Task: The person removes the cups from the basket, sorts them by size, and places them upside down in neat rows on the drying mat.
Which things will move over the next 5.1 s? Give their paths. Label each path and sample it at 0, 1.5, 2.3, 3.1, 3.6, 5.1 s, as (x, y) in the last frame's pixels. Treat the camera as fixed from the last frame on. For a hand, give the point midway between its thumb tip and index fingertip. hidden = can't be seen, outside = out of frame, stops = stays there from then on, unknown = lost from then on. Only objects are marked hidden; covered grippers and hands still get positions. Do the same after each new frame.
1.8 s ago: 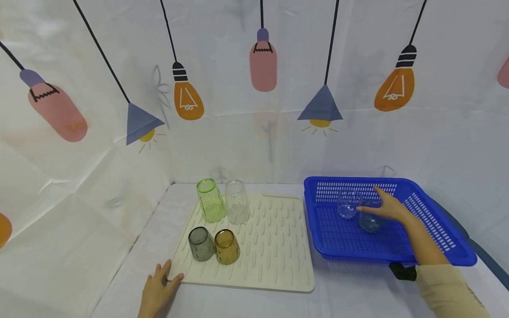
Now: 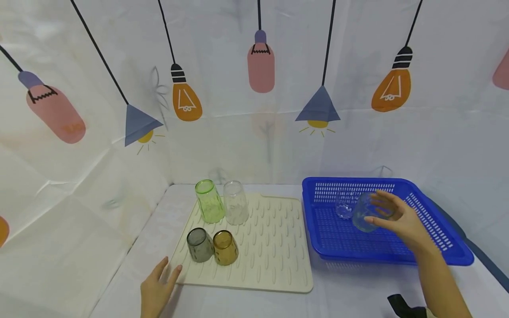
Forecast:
short pale green glass: (370, 212) (305, 231) (283, 238) (278, 240) (277, 233) (275, 232)
left hand: (170, 265) (262, 240) (284, 239) (282, 239) (265, 229) (224, 267)
right hand: (376, 206) (304, 231) (284, 239) (278, 242) (292, 240) (281, 232)

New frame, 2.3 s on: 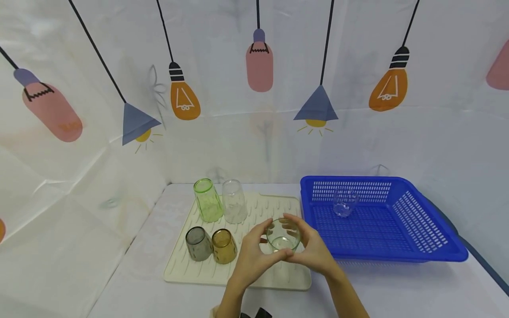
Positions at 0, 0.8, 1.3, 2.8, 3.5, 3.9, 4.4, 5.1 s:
short pale green glass: (283, 236) (278, 238) (276, 231) (275, 230) (261, 235) (256, 237) (254, 240) (248, 244)
left hand: (283, 237) (281, 237) (265, 228) (224, 265) (177, 280) (177, 276) (172, 271) (171, 270)
right hand: (283, 237) (277, 240) (291, 239) (280, 230) (262, 233) (257, 235) (252, 238) (245, 245)

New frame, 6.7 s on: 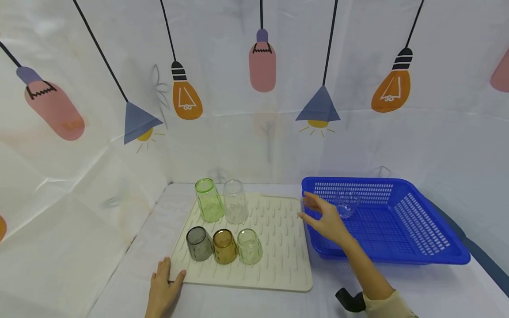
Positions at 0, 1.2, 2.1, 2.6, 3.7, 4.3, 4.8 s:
short clear glass: (346, 204) (345, 203) (342, 207) (340, 205) (320, 214) (301, 229) (285, 238)
left hand: (173, 270) (172, 270) (172, 271) (161, 261) (224, 233) (261, 236) (277, 240)
right hand: (304, 206) (347, 199) (344, 206) (342, 203) (325, 209) (302, 229) (285, 238)

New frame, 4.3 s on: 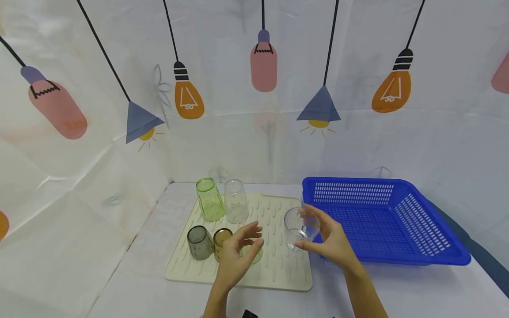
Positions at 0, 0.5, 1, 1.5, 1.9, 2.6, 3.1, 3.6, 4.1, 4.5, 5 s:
short clear glass: (301, 228) (285, 236) (280, 240) (277, 241) (274, 240) (286, 242) (304, 235) (299, 230) (292, 233) (281, 241) (276, 243)
left hand: (261, 235) (278, 239) (281, 239) (280, 240) (269, 237) (275, 242) (252, 256) (189, 266) (168, 277) (172, 279) (172, 278)
right hand: (302, 228) (285, 237) (280, 242) (282, 243) (291, 247) (294, 243) (311, 237) (307, 229) (294, 232) (282, 238) (278, 239)

